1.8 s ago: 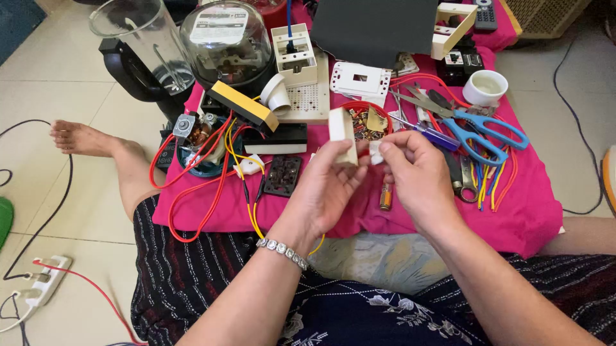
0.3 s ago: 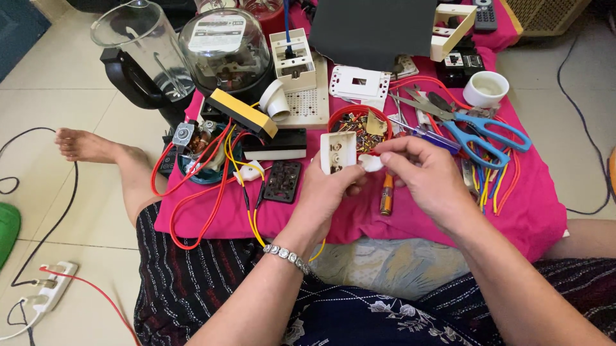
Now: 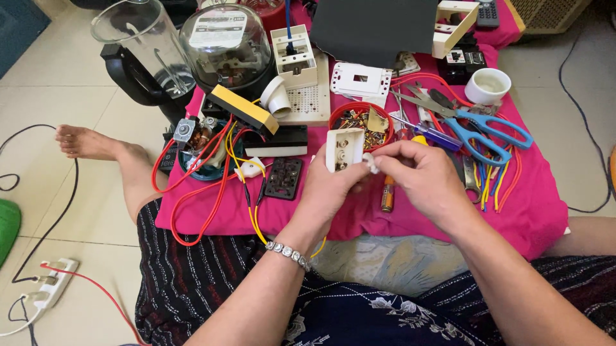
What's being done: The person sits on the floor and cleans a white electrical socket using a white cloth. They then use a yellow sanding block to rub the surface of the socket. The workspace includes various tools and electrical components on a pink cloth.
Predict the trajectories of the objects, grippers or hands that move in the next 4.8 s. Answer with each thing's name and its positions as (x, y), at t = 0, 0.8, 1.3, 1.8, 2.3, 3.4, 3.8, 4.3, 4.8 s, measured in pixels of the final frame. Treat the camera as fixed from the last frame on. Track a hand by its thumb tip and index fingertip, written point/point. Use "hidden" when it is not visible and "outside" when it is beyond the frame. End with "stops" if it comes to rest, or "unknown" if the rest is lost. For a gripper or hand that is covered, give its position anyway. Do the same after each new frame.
white electrical socket housing: (345, 150) (349, 144) (342, 145) (334, 148) (321, 144) (348, 144) (353, 143) (344, 147) (341, 141)
small white cloth: (371, 163) (387, 155) (373, 162) (366, 165) (357, 156) (359, 182) (367, 168) (362, 170) (366, 161)
small orange screwdriver: (388, 190) (388, 190) (388, 190) (391, 185) (390, 155) (372, 176) (375, 161) (368, 166) (373, 162)
left hand: (371, 167)/(356, 151) (379, 161)/(352, 135) (370, 160)/(355, 149) (355, 162)/(345, 157) (350, 153)/(337, 152) (315, 125)/(358, 136) (328, 122)/(359, 140) (315, 110)/(345, 126) (365, 169)/(361, 147)
right hand: (379, 166)/(375, 158) (393, 156)/(391, 155) (373, 154)/(373, 155) (387, 170)/(401, 149) (399, 168)/(393, 160) (381, 180)/(365, 175) (388, 167)/(374, 155) (380, 176)/(368, 161) (381, 175)/(380, 168)

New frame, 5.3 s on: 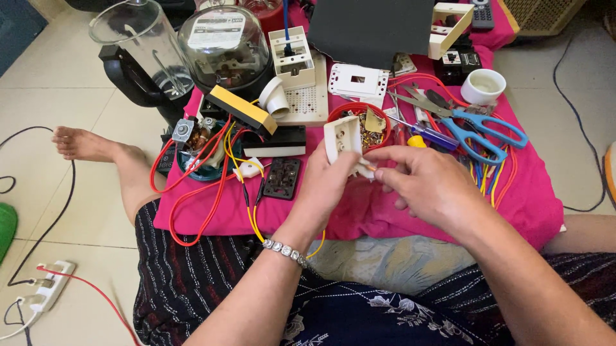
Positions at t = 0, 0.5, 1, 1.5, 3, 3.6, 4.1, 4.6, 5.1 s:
white electrical socket housing: (343, 140) (355, 138) (344, 140) (351, 138) (354, 147) (348, 143) (336, 149) (358, 147) (358, 144)
small white cloth: (364, 169) (355, 176) (354, 173) (355, 175) (351, 185) (354, 178) (338, 182) (361, 185) (357, 183)
small orange screwdriver: (372, 168) (359, 168) (359, 167) (359, 167) hidden (360, 167) (352, 177) (366, 174) (363, 172)
left hand: (357, 154)/(359, 145) (328, 121)/(356, 139) (315, 116)/(349, 129) (323, 122)/(356, 155) (329, 124)/(360, 164) (321, 112)/(359, 142) (294, 120)/(354, 133) (327, 125)/(360, 154) (332, 119)/(362, 147)
right hand: (385, 178)/(374, 162) (374, 180)/(366, 181) (373, 170)/(366, 178) (373, 171)/(374, 177) (370, 179)/(365, 192) (369, 173)/(361, 186) (363, 186)/(354, 192) (379, 180)/(368, 181) (377, 179)/(365, 184)

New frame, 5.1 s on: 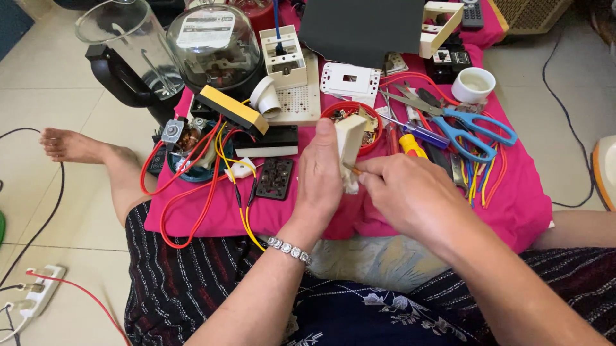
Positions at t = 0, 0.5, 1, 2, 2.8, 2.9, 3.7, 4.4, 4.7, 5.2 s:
white electrical socket housing: (349, 142) (343, 138) (349, 134) (317, 128) (344, 138) (346, 137) (337, 145) (323, 137) (324, 134) (335, 137)
small white cloth: (349, 182) (348, 177) (348, 174) (341, 170) (341, 180) (345, 168) (332, 177) (323, 168) (328, 163) (332, 162)
small orange screwdriver: (355, 170) (356, 168) (355, 163) (359, 169) hidden hidden hidden (337, 166) (343, 164) (344, 164)
left hand: (322, 118)/(354, 145) (309, 118)/(354, 143) (317, 108)/(356, 136) (278, 114)/(332, 117) (315, 123)/(342, 148) (316, 123)/(348, 133) (307, 126)/(342, 143) (284, 113)/(346, 113) (281, 114)/(341, 110) (292, 110)/(354, 110)
right hand: (369, 177)/(357, 182) (371, 174)/(357, 177) (371, 169)/(364, 184) (369, 175)/(361, 172) (359, 182)/(361, 192) (371, 171)/(364, 180) (343, 187)/(354, 206) (352, 170)/(359, 185) (356, 171)/(363, 183) (359, 169)/(368, 186)

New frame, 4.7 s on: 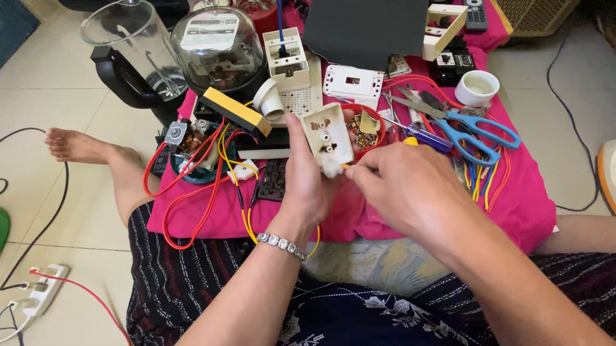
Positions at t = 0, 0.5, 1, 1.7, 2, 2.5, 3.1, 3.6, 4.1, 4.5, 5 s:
white electrical socket housing: (327, 136) (338, 139) (335, 141) (340, 147) (341, 147) (331, 148) (338, 147) (329, 153) (346, 161) (332, 145) (328, 143)
small white cloth: (330, 165) (335, 164) (334, 165) (334, 172) (335, 172) (329, 174) (334, 173) (328, 180) (337, 184) (337, 177) (333, 166)
left hand: (284, 116)/(344, 112) (295, 111)/(357, 112) (295, 115)/(357, 120) (306, 116)/(357, 125) (309, 115)/(357, 125) (300, 120)/(352, 125) (296, 111)/(359, 121) (293, 117)/(353, 130) (328, 121)/(355, 144) (297, 120)/(358, 123) (291, 115)/(349, 114)
right hand: (359, 173)/(365, 186) (361, 172)/(371, 189) (345, 177)/(364, 197) (347, 184)/(360, 201) (345, 180)/(358, 196) (350, 185)/(350, 205) (352, 179)/(355, 198) (343, 186)/(349, 208) (347, 194)/(362, 215) (360, 192)/(358, 212) (357, 182)/(363, 202)

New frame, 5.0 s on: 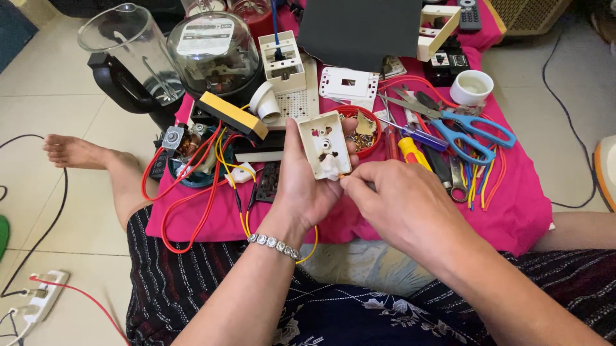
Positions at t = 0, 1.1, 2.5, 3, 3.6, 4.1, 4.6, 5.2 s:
white electrical socket housing: (324, 145) (336, 148) (332, 152) (325, 149) (324, 147) (323, 148) (321, 149) (317, 145)
small white cloth: (329, 168) (337, 140) (327, 159) (320, 153) (317, 151) (313, 149) stops
small orange screwdriver: (342, 176) (352, 145) (334, 166) (325, 163) (323, 160) (325, 152) (317, 161) (315, 158)
left hand: (286, 118)/(344, 116) (304, 124)/(345, 125) (313, 133)/(340, 118) (306, 134)/(336, 119) (303, 129)/(331, 116) (298, 128)/(330, 116) (308, 133)/(333, 122) (304, 130)/(333, 117)
right hand: (353, 184)/(360, 204) (359, 152)/(370, 159) (351, 172)/(354, 181) (338, 166)/(344, 180) (335, 165)/(338, 177) (339, 156)/(340, 168) (329, 162)/(331, 173) (325, 160)/(330, 171)

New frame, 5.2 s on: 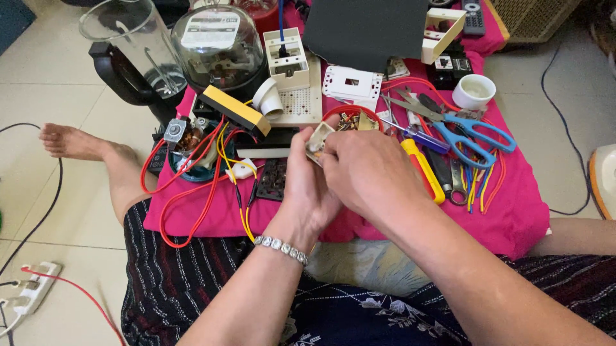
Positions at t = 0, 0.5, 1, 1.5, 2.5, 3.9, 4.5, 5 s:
white electrical socket housing: (321, 142) (322, 160) (323, 150) (324, 148) (333, 149) (325, 157) (332, 154) (337, 151)
small white cloth: (316, 146) (318, 157) (319, 150) (319, 148) (332, 146) (324, 151) (331, 147) (331, 148)
small orange screwdriver: (319, 155) (323, 155) (328, 155) (332, 156) (346, 146) (329, 153) (335, 145) (341, 147)
left hand: (308, 126)/(337, 114) (312, 138)/(340, 129) (311, 132)/(342, 121) (298, 125)/(332, 113) (306, 126)/(334, 118) (309, 130)/(347, 144) (317, 126)/(355, 142) (311, 125)/(349, 130)
right hand: (329, 157)/(333, 169) (337, 165)/(339, 178) (334, 165)/(336, 178) (346, 162)/(347, 171) (361, 149)/(359, 163) (340, 154)/(342, 164) (345, 148)/(347, 161) (353, 150)/(352, 160)

